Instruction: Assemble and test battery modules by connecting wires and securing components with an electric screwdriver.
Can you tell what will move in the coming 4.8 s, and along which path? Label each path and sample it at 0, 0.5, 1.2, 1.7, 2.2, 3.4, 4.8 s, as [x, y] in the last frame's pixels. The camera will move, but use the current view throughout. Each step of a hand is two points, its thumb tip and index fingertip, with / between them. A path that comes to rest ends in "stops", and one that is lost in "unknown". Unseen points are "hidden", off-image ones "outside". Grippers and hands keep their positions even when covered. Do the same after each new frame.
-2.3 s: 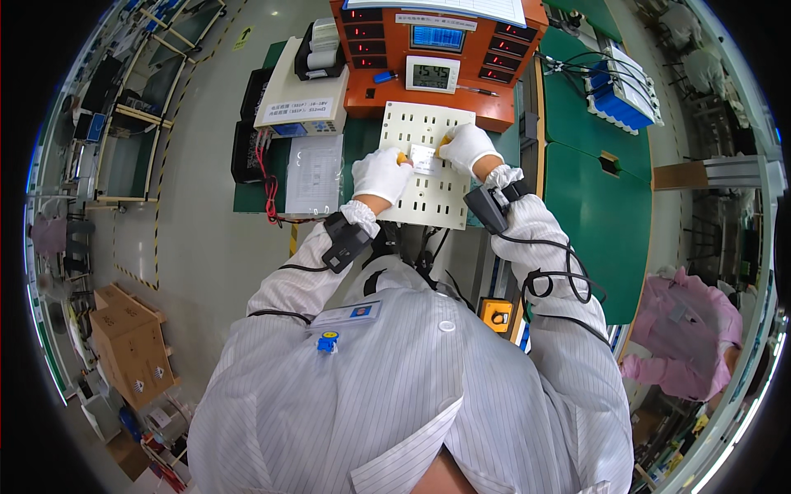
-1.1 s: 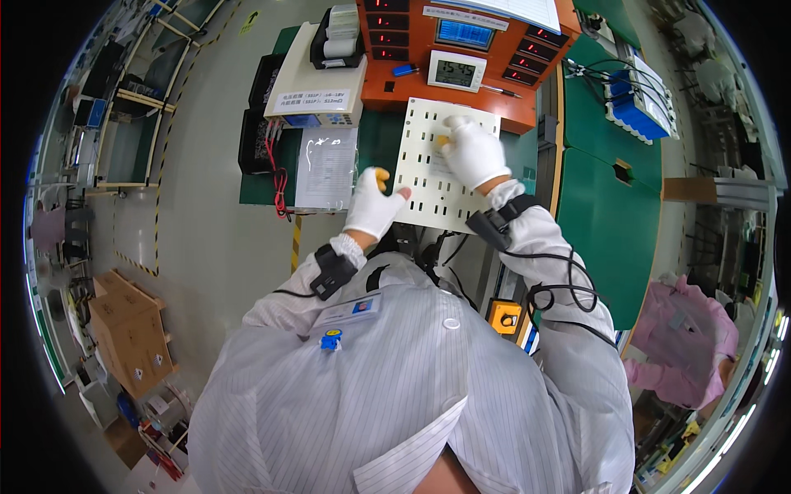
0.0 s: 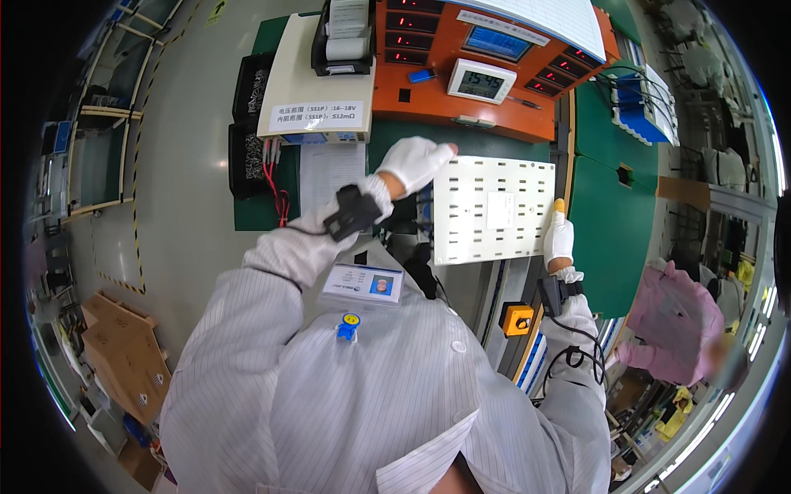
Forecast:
battery module with blue cells and white holders: [493, 210] [487, 191] [483, 189] [483, 189] [483, 189] [483, 191] [475, 205]
left hand: [452, 151]/[431, 171] [394, 194]/[382, 183] [396, 251]/[392, 235] [411, 214]/[407, 198] [412, 210]/[401, 199] [436, 239]/[424, 222] [409, 255]/[404, 222]
right hand: [557, 202]/[544, 221] [546, 207]/[534, 216] [550, 218]/[534, 229] [560, 252]/[545, 254] [538, 251]/[530, 250] [510, 242]/[518, 222] [507, 251]/[511, 235]

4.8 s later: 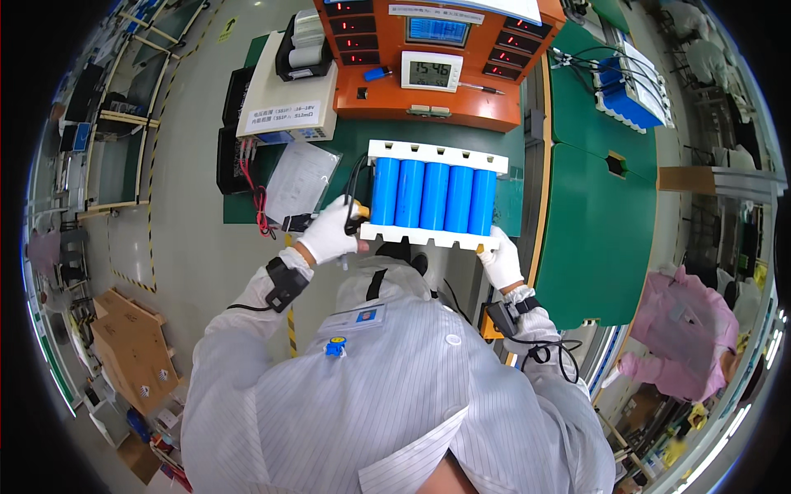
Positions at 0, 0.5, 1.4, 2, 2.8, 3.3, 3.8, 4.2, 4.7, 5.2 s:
battery module with blue cells and white holders: [434, 195] [437, 184] [444, 188] [446, 168] stops
red test lead with alligator clip: [261, 205] [261, 205] [261, 205] [261, 205] [261, 205] [291, 249] [317, 272] [354, 251] [353, 198] [367, 188]
black test lead with alligator clip: hidden hidden hidden hidden hidden [306, 260] [277, 269] [270, 269] [317, 258] [286, 224]
left hand: [367, 246]/[364, 213] [378, 229]/[359, 205] [380, 163]/[384, 164] [266, 180]/[294, 182] [293, 217]/[286, 213] [312, 254]/[318, 256] [269, 249]/[278, 251] [264, 253]/[276, 245] [325, 266]/[334, 272] [301, 227]/[290, 209]
right hand: [473, 243]/[482, 228] [480, 233]/[494, 234] [512, 172]/[507, 192] [502, 323]/[501, 303] [466, 306]/[468, 287] [389, 296]/[391, 270] [381, 289]/[387, 289] [411, 260]/[417, 253] [421, 173]/[397, 191] [404, 183]/[401, 179]

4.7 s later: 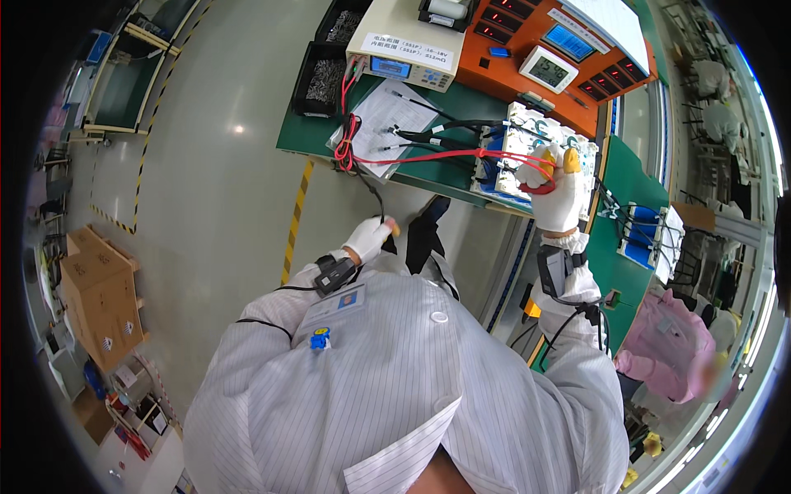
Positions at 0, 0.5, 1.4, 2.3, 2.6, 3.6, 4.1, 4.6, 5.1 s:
red test lead with alligator clip: [484, 154] [476, 152] [464, 128] stops
black test lead with alligator clip: [381, 212] [360, 167] [374, 177] [397, 169] [398, 164] [407, 156] [395, 146] [379, 138] [368, 137]
left hand: [391, 222]/[394, 232] [377, 174]/[369, 152] [393, 186]/[387, 181] [428, 178]/[425, 177] [399, 124]/[401, 132] [403, 117]/[404, 123] [385, 118]/[393, 130] [378, 118]/[387, 128] [372, 118]/[379, 127]
right hand: [570, 153]/[541, 161] [533, 157]/[528, 153] [439, 202]/[441, 187] [434, 189]/[436, 178] [419, 200]/[427, 186] [433, 192]/[430, 183] stops

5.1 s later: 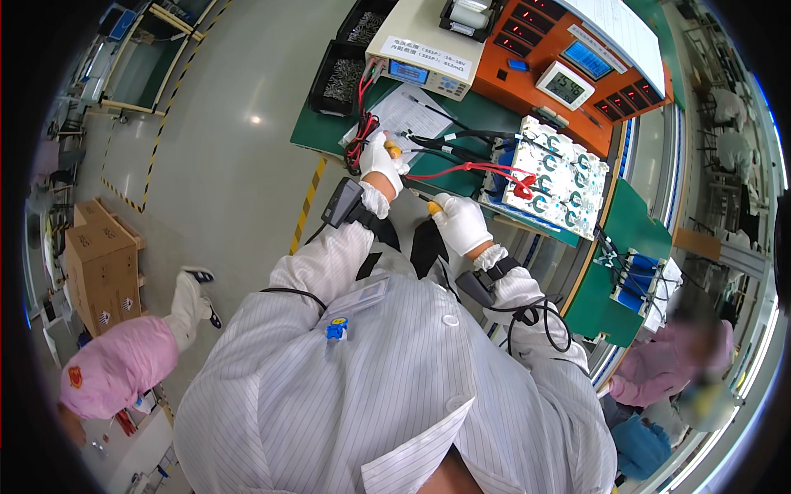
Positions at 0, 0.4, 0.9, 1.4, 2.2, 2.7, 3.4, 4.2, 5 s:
red test lead with alligator clip: [470, 165] [470, 165] [470, 165] [470, 165] [470, 165] [470, 165] [472, 152] [487, 137] [486, 132]
black test lead with alligator clip: [374, 151] [349, 135] [390, 165] [402, 176] [396, 176] [382, 152] [382, 161] [380, 171] [407, 172]
left hand: [380, 131]/[386, 141] [363, 123]/[368, 130] [413, 179]/[417, 178] [427, 191]/[429, 190] [414, 189]/[411, 164] [391, 159]/[383, 141] [398, 173]/[395, 167] [402, 184]/[396, 180] [432, 191]/[433, 191]
right hand: [433, 211]/[435, 206] [446, 207]/[449, 202] [442, 200]/[445, 196] [446, 206]/[442, 200] [447, 204]/[452, 200] [453, 205]/[453, 187] [519, 193]/[534, 168] [528, 170]/[543, 151] [444, 202]/[441, 189]

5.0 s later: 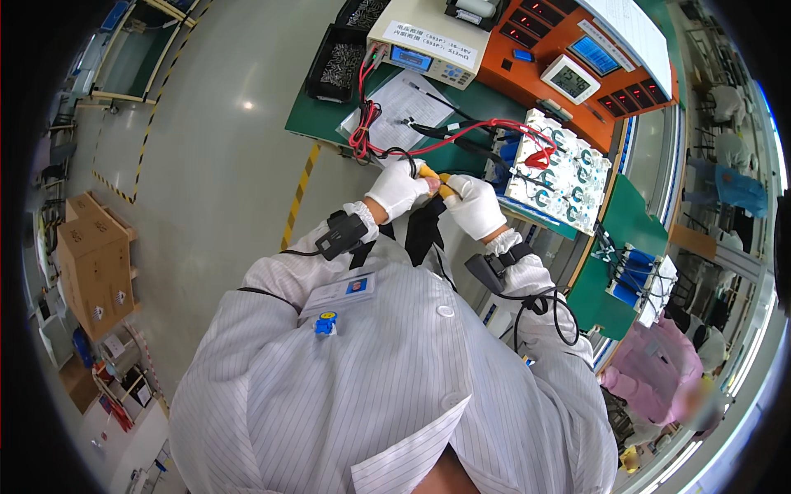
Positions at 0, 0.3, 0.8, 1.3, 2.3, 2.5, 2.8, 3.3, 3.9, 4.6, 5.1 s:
black test lead with alligator clip: [409, 162] [397, 164] [418, 167] [415, 168] [399, 159] [399, 158] [398, 155] [405, 144] [412, 152] [405, 171] [386, 126]
left hand: [435, 182]/[435, 182] [420, 141]/[422, 145] [430, 124]/[432, 127] [425, 122]/[427, 125] [394, 109]/[404, 121] [394, 107]/[403, 122] [392, 106]/[400, 123] [429, 158]/[433, 156] [438, 171]/[440, 172] [419, 179]/[423, 182] [396, 134]/[391, 116]
right hand: [447, 194]/[443, 181] [455, 186]/[455, 173] [435, 201]/[436, 196] [441, 201]/[437, 194] [433, 201]/[438, 197] [436, 201]/[439, 196] [438, 200]/[438, 193] [457, 188]/[458, 179] [452, 193]/[450, 185] [455, 193]/[457, 185] [461, 200]/[457, 185]

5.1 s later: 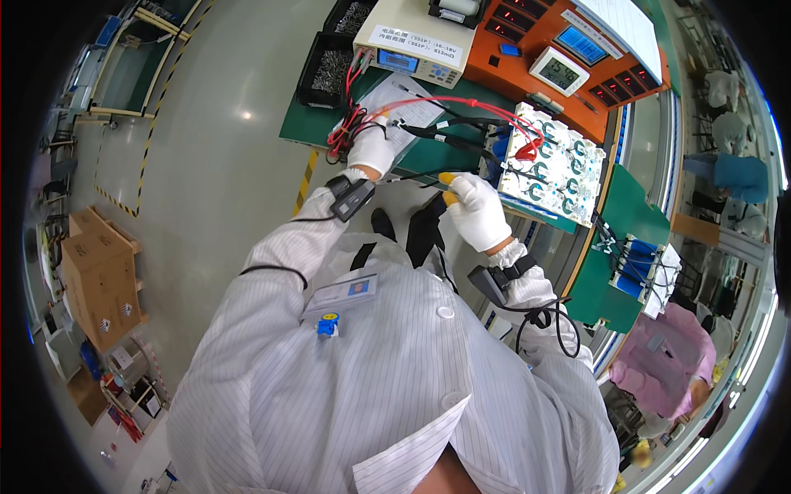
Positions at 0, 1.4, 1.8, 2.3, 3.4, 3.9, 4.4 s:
black test lead with alligator clip: [377, 130] [387, 165] [400, 164] [408, 154] [403, 149] [389, 147] [346, 129]
left hand: [387, 137]/[381, 119] [402, 175]/[399, 169] [425, 177]/[425, 181] [433, 168]/[433, 170] [409, 110]/[415, 122] [392, 109]/[401, 120] [360, 101]/[373, 109]
right hand: [452, 198]/[448, 183] [497, 161]/[513, 141] [439, 191]/[438, 178] [443, 178]/[441, 167] [435, 188]/[435, 181] [435, 187]/[437, 182] [445, 188]/[443, 182]

